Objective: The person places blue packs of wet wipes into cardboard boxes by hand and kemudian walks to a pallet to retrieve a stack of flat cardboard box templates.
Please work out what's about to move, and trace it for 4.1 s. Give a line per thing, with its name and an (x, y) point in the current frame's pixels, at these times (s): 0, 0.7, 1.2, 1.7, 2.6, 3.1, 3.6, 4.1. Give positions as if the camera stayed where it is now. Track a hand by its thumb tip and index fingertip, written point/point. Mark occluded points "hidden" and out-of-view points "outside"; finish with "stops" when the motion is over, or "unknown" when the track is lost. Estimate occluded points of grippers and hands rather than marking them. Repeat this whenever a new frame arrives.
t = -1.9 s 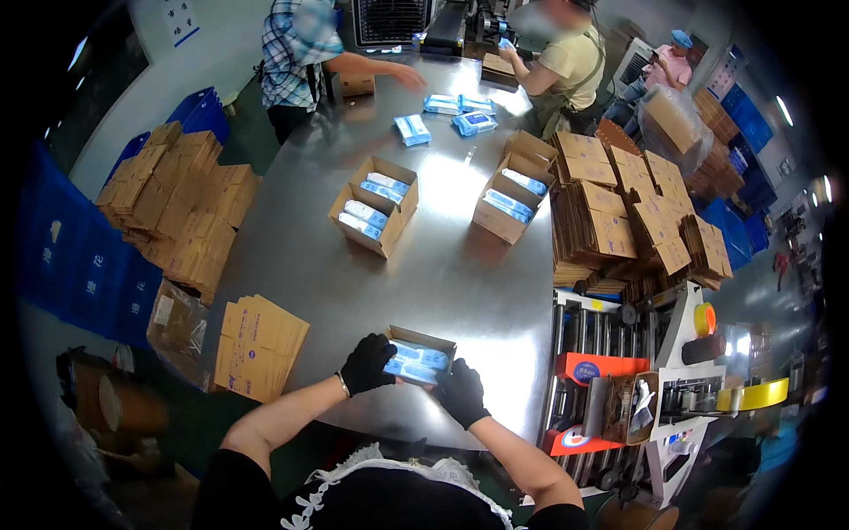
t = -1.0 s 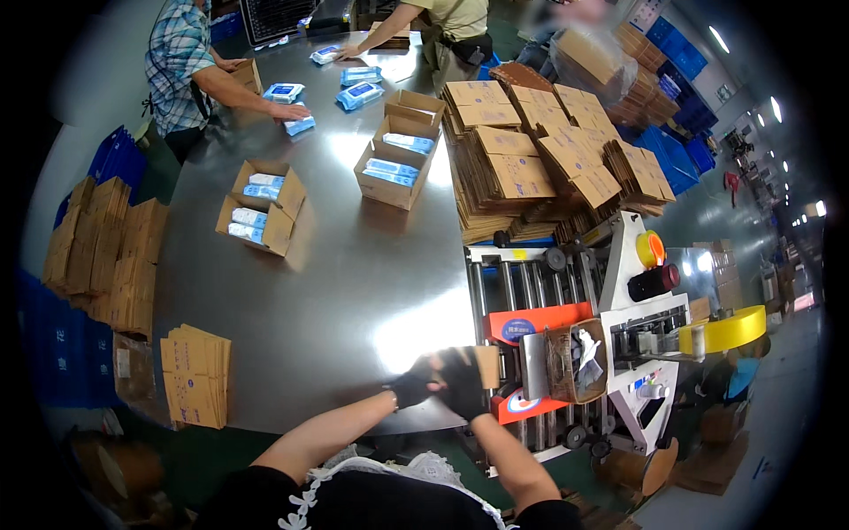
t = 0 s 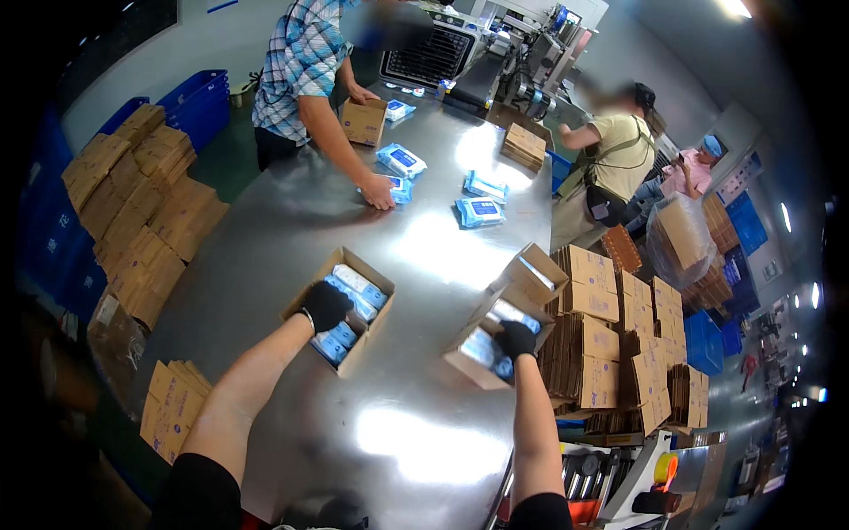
cardboard box of wipes: (484, 355) outside outside outside outside outside hidden hidden
cardboard box of wipes: (515, 318) (430, 502) (434, 514) (434, 514) (434, 514) (434, 514) (433, 511) outside
cardboard box of wipes: (329, 337) (342, 510) (337, 522) stops
cardboard box of wipes: (358, 289) (365, 473) stops
left hand: (346, 317)/(343, 313) (369, 500)/(367, 494) outside/(382, 529) outside outside/(398, 512) outside/(468, 520) (403, 516)/(392, 511) outside/(442, 519)
right hand: (494, 335)/(497, 331) (401, 520)/(402, 514) outside outside outside outside (451, 502)/(462, 502) outside

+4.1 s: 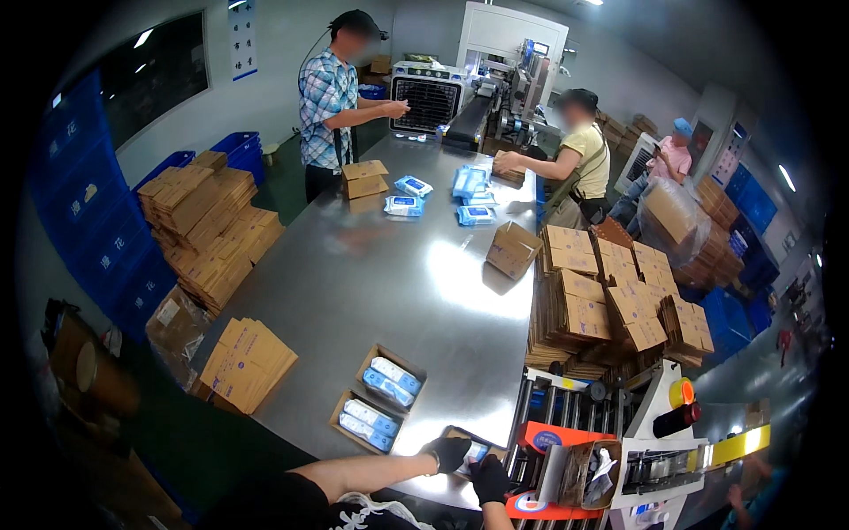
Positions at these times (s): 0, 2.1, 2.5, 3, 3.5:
cardboard box of wipes: (470, 453) (514, 460) hidden hidden hidden
cardboard box of wipes: (367, 424) (367, 419) (418, 453) (422, 444) (495, 465)
left hand: (465, 458)/(466, 447) (349, 410)/(335, 390) (394, 437)/(392, 433) (407, 444)/(391, 415) (426, 445)/(430, 432)
right hand: (478, 463)/(485, 465) (511, 450)/(518, 437) (439, 463)/(445, 462) (423, 457)/(439, 444) (467, 463)/(480, 446)

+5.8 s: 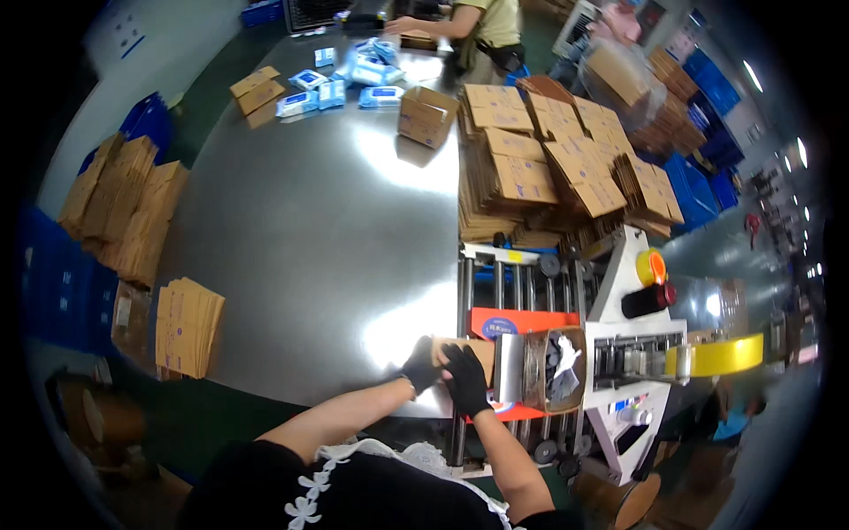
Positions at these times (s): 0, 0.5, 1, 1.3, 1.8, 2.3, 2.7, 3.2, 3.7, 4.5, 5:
folding cardboard box: (190, 327) (190, 327) (194, 320) (190, 320) (228, 310) (240, 290) (261, 290) (250, 254) (229, 261) (246, 271) (247, 278)
blue wet wipes pack: (297, 105) (297, 105) (297, 105) (297, 105) (297, 105) (297, 105) (297, 105) (297, 105) (297, 105) (301, 130) (303, 232)
blue wet wipes pack: (332, 94) (332, 94) (332, 94) (332, 94) (332, 94) (332, 94) (332, 94) (332, 94) (332, 94) (331, 104) (343, 190)
left hand: (447, 375)/(441, 349) (307, 341)/(294, 322) (180, 334)/(170, 329) (186, 334)/(176, 323) (242, 322)/(251, 304) (243, 281)/(245, 274) (263, 311)/(266, 275) (226, 258)/(246, 254) (236, 289)/(239, 283) (229, 298)/(229, 298) (234, 300)/(234, 288)
right hand: (441, 373)/(439, 356) (399, 373)/(402, 365) (248, 376)/(245, 372) (229, 367)/(225, 365) (244, 308)/(264, 295) (282, 290)/(282, 281) (297, 277)/(300, 278) (256, 273)/(274, 279) (246, 225)/(246, 230) (317, 130)/(324, 112) (342, 195)/(361, 179)

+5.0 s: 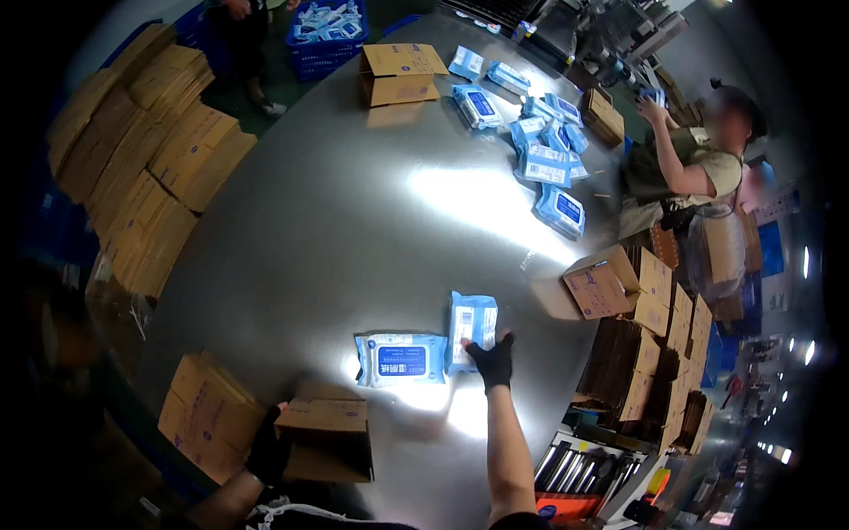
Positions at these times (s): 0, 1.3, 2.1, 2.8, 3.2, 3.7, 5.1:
folding cardboard box: (326, 439) (380, 519) (394, 516) (410, 506) outside outside hidden
folding cardboard box: (212, 416) (212, 416) (212, 416) (212, 416) (212, 416) (203, 414) (362, 513)
blue wet wipes pack: (399, 359) (383, 495) (384, 491) hidden hidden hidden hidden
blue wet wipes pack: (472, 331) (406, 491) (396, 495) hidden hidden hidden hidden
left hand: (290, 433)/(288, 409) (387, 481)/(388, 466) (365, 476)/(364, 460) (377, 474)/(376, 455) outside/(451, 516) (255, 423)/(242, 405) (324, 485)/(331, 474)
right hand: (471, 342)/(501, 330) outside/(406, 514) (405, 519)/(413, 514) (393, 499)/(413, 489) outside/(467, 516) (430, 521)/(439, 513) (393, 506)/(413, 492)

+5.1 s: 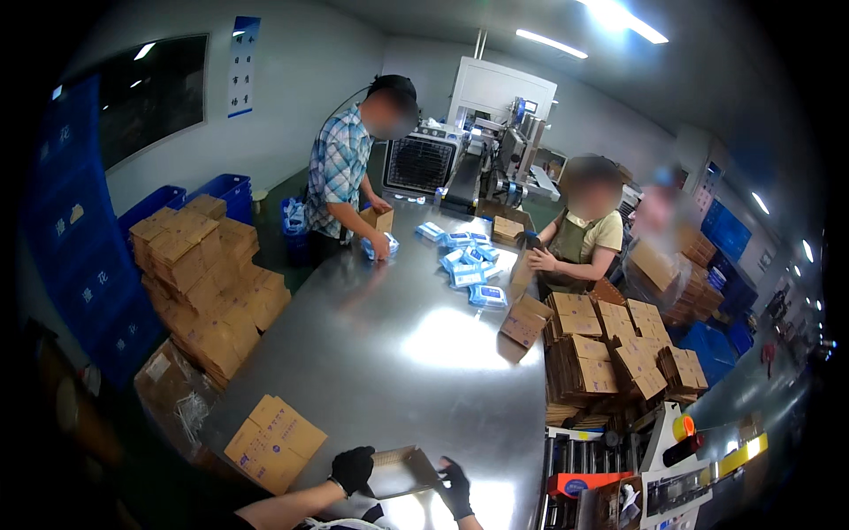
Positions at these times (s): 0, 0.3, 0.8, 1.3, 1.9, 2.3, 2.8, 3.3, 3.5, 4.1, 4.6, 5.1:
folding cardboard box: (402, 472) (398, 480) (395, 470) (372, 455) (350, 499) (353, 496) (357, 501) (354, 483) (378, 482) (402, 485) (416, 484) (412, 487)
blue wet wipes pack: hidden hidden hidden hidden (478, 290) (441, 354) (455, 365) (407, 337) (425, 354) (406, 493) (412, 494) hidden
blue wet wipes pack: hidden hidden hidden hidden (463, 275) (419, 327) (421, 332) (411, 320) (408, 345) (413, 468) (418, 479) hidden
blue wet wipes pack: (467, 276) (467, 276) (467, 276) (467, 276) (448, 294) (369, 369) stops
left hand: (372, 460)/(376, 453) (401, 469)/(401, 458) (380, 487)/(377, 451) (356, 464)/(352, 459) (311, 512)/(307, 506) (317, 498)/(311, 496) (330, 503)/(325, 501) (341, 478)/(336, 476) (361, 469)/(357, 465) (406, 482)/(416, 476) (395, 480)/(390, 473) (400, 493)/(400, 474)
right hand: (428, 481)/(439, 464) (409, 489)/(413, 477) (429, 470)/(421, 468) (345, 476)/(350, 473) (472, 307)/(481, 289) (439, 331)/(451, 313) (451, 368)/(453, 352) (409, 321)/(416, 326) (432, 342)/(427, 340) (413, 492)/(412, 473) (423, 514)/(441, 507) (398, 483)/(400, 469)

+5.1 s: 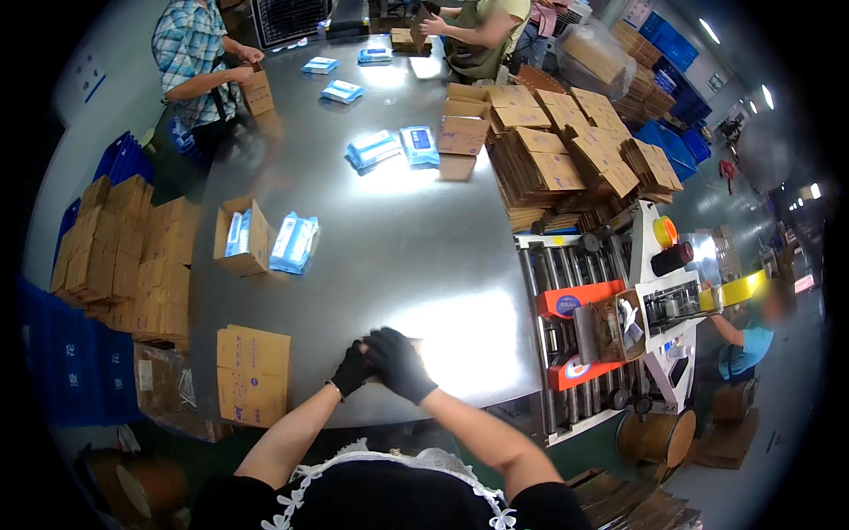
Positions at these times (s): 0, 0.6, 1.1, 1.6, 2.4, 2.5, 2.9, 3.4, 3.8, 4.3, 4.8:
folding cardboard box: (393, 359) (556, 344) hidden hidden hidden hidden hidden hidden hidden hidden hidden
folding cardboard box: (253, 376) (253, 376) (263, 372) (330, 372) (350, 351) (362, 350) (353, 347) (347, 354) (351, 361) (345, 364) (338, 357)
blue wet wipes pack: (293, 242) (293, 242) (293, 242) (293, 242) (293, 242) (293, 242) (293, 242) (293, 242) (304, 248) (404, 149) (409, 177)
blue wet wipes pack: (419, 146) (419, 146) (419, 146) (419, 146) (419, 146) (419, 146) (419, 146) (419, 146) (419, 146) (428, 159) (424, 188)
left hand: (386, 367)/(377, 344) (423, 378)/(421, 365) (241, 388)/(225, 381) (332, 389)/(324, 370) (356, 344)/(343, 316) (363, 369)/(347, 333) (342, 375)/(320, 339) (334, 366)/(330, 366) (335, 384)/(322, 371) (321, 369)/(312, 358) (320, 359)/(311, 348)
right hand: (376, 360)/(371, 343) (533, 354)/(540, 332) (321, 413)/(309, 405) (322, 370)/(331, 355) (374, 346)/(370, 337) (375, 329)/(376, 323) (393, 334)/(387, 328) (329, 391)/(330, 382) (303, 238)/(343, 230) (411, 147)/(417, 144) (408, 177)/(412, 174)

